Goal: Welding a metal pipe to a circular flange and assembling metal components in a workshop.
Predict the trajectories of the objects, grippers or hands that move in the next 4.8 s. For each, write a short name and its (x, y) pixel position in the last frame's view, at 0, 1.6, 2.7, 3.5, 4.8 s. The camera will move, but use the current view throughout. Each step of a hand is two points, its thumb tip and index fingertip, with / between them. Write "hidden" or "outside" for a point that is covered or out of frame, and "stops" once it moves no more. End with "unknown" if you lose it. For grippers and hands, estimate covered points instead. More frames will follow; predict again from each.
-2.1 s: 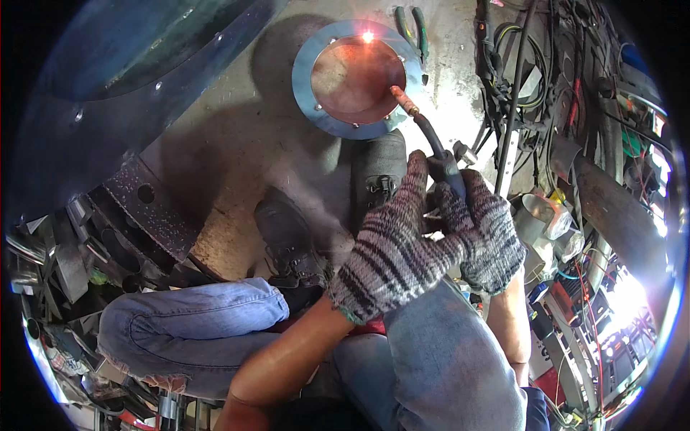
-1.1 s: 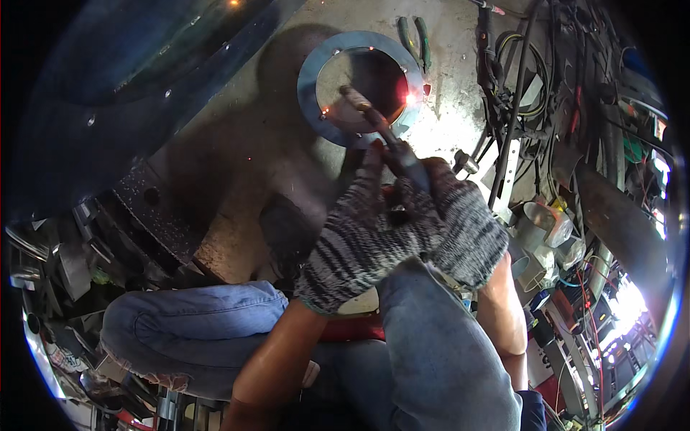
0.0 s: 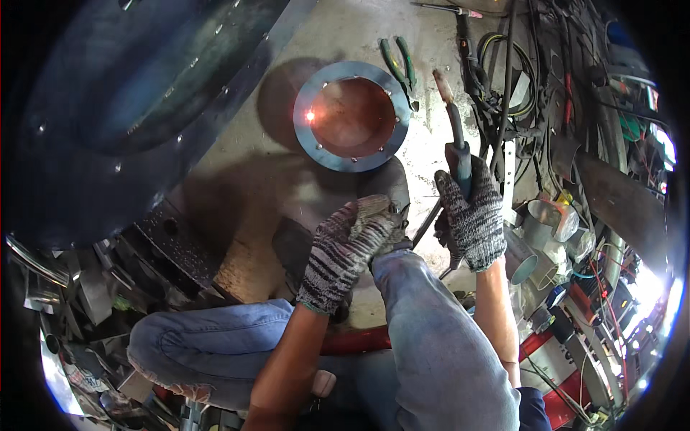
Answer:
short steel pipe with circular flange: (351, 116) (351, 116) (351, 122) outside outside
MIG welding torch: (459, 157) (390, 167) (411, 197) stops
left hand: (380, 219)/(379, 200) (378, 221)/(372, 185) (286, 108)/(283, 111) unknown
right hand: (438, 174)/(456, 158) (390, 188)/(402, 169) (404, 127)/(404, 124) outside unknown

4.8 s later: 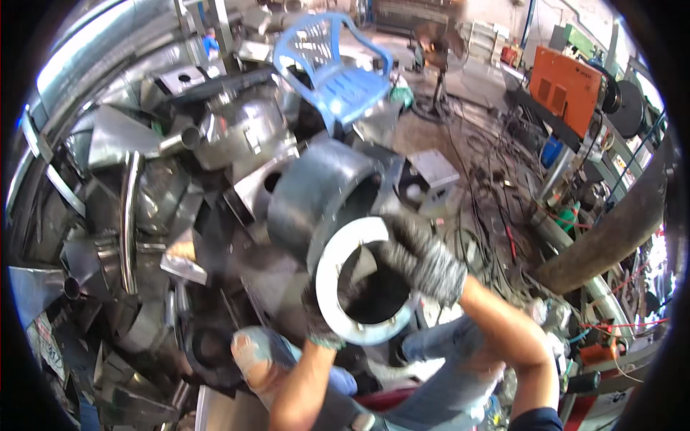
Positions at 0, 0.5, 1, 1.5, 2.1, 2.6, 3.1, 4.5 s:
short steel pipe with circular flange: (364, 280) (357, 271) (367, 261) (366, 274) (359, 269) (365, 278) (363, 280) (365, 308)
left hand: (363, 278)/(347, 252) (314, 294)/(343, 270) (334, 296)/(330, 280) (357, 297)/(366, 305) (345, 299)/(335, 296) (333, 297)/(322, 278) (350, 305)/(350, 291) (345, 309)/(331, 299)
right hand: (381, 248)/(374, 221) (356, 332)/(357, 266) (409, 243)/(407, 242) (516, 176)/(492, 179) (398, 278)/(395, 232) (412, 252)/(414, 249) (405, 244)/(409, 252) (436, 334)/(444, 330)

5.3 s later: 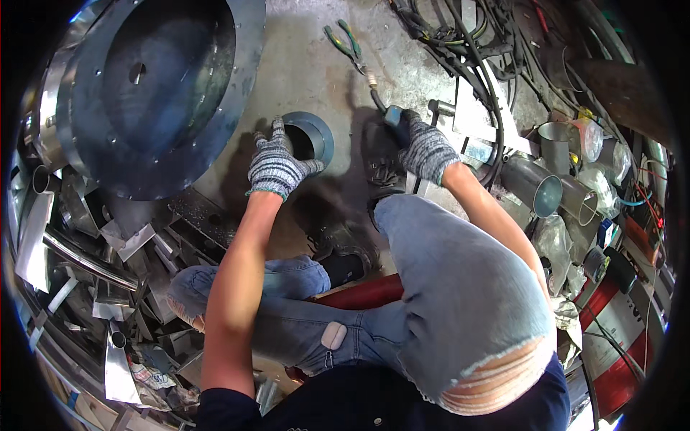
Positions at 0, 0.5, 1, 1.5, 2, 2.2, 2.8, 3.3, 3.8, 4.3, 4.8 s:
short steel pipe with circular flange: (302, 142) (311, 138) (312, 136) (317, 135) (317, 136) (316, 136) (319, 136) (301, 128) (310, 130) (309, 130) (317, 129)
MIG welding torch: (397, 121) (375, 152) (375, 148) (377, 147) (378, 147) (375, 150) (380, 152) (378, 144) (373, 138) (371, 133) (377, 134)
left hand: (321, 167)/(275, 120) (317, 170)/(307, 109) (316, 173)/(303, 110) (314, 174)/(304, 109) (317, 174)/(303, 109) (318, 174)/(304, 109) (308, 173)/(294, 107) (314, 150)/(263, 117) (312, 166)/(282, 103) (318, 166)/(280, 104) (323, 166)/(287, 103)
right hand: (399, 152)/(407, 116) (383, 173)/(372, 154) (377, 173)/(372, 162) (374, 160)/(376, 164) (381, 171)/(364, 153) (385, 184)/(364, 154) (372, 181)/(359, 157) (386, 181)/(374, 150) (370, 146)/(376, 156) (360, 140)/(369, 162) (370, 143)/(376, 157)

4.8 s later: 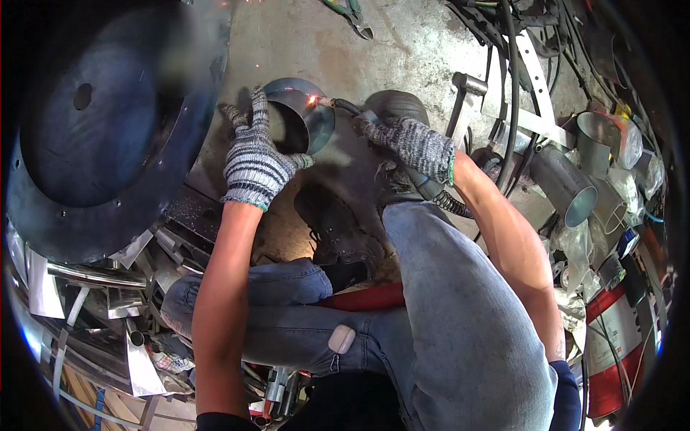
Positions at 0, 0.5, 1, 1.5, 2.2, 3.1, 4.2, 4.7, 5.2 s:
short steel pipe with circular flange: (294, 116) (292, 117) (289, 118) (289, 118) (275, 118) (272, 109) (274, 107) (273, 108) (283, 112)
MIG welding torch: (371, 120) (370, 121) (369, 123) (369, 125) (378, 122) (354, 114) (353, 116) (353, 121) (372, 122)
left hand: (307, 160)/(252, 90) (303, 160)/(250, 92) (303, 161)/(247, 90) (304, 162)/(245, 95) (283, 162)/(258, 92) (305, 141)/(228, 89) (302, 140)/(230, 89) (297, 142)/(231, 86) (285, 158)/(238, 82)
right hand: (363, 130)/(371, 143) (366, 132)/(368, 140) (371, 131)/(353, 117) (357, 137)/(377, 152) (375, 129)/(382, 137) (343, 121)/(364, 148) (351, 125)/(360, 139) (344, 125)/(360, 148) (359, 133)/(371, 131)

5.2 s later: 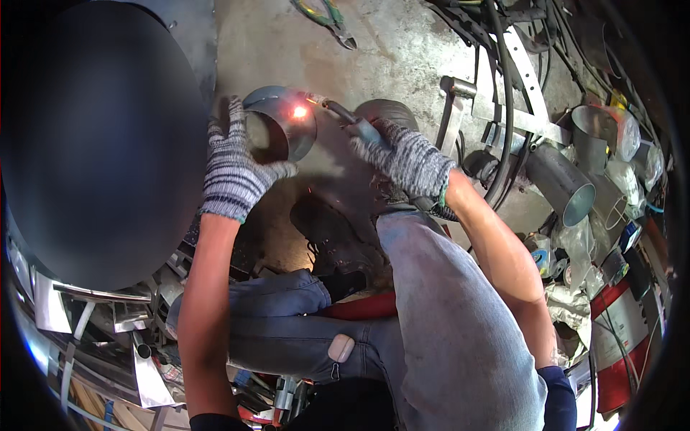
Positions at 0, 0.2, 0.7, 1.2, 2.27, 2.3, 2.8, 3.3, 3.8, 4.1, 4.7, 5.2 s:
short steel pipe with circular flange: (277, 125) (274, 125) (266, 117) (262, 116) (263, 116) (261, 116) (264, 115) (263, 116) (262, 115) (265, 116) (261, 116) (268, 114)
MIG welding torch: (365, 131) (368, 144) (368, 142) (338, 117) (341, 122) (341, 123) (345, 122) (342, 125) (344, 126) (346, 126) (350, 123) (361, 128)
left hand: (282, 171)/(232, 97) (273, 173)/(250, 98) (263, 150)/(208, 114) (286, 136)/(210, 110) (286, 137)/(208, 112) (287, 136)/(209, 111) (290, 136)/(212, 113) (290, 134)/(212, 113) (296, 132)/(218, 103) (289, 136)/(210, 110) (282, 143)/(205, 109) (281, 145)/(219, 99)
right hand: (352, 144)/(366, 140) (364, 163)/(380, 143) (358, 158)/(372, 150) (333, 128)/(352, 150) (333, 132)/(354, 152) (333, 133)/(354, 153) (336, 134)/(353, 149) (331, 137)/(349, 150) (334, 141)/(349, 150) (339, 139)/(357, 154) (339, 135)/(351, 140) (351, 138)/(367, 143)

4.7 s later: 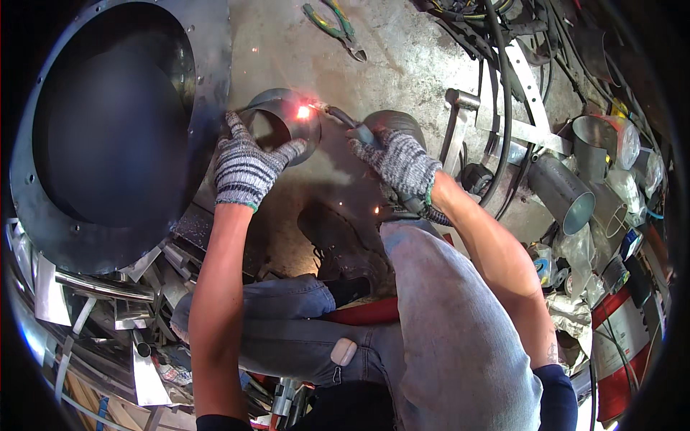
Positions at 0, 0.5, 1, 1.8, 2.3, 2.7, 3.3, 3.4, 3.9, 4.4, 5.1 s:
left hand: (298, 151)/(225, 114) (297, 153)/(239, 105) (302, 158)/(238, 102) (307, 158)/(242, 105) (301, 159)/(235, 107) stops
right hand: (352, 145)/(363, 150) (364, 149)/(378, 154) (351, 145)/(368, 165) (355, 148)/(373, 162) (345, 155)/(365, 164) (351, 156)/(362, 162) (351, 159)/(363, 163) (349, 156)/(362, 163) (345, 156)/(358, 159) (359, 145)/(378, 161) (353, 142)/(371, 161)

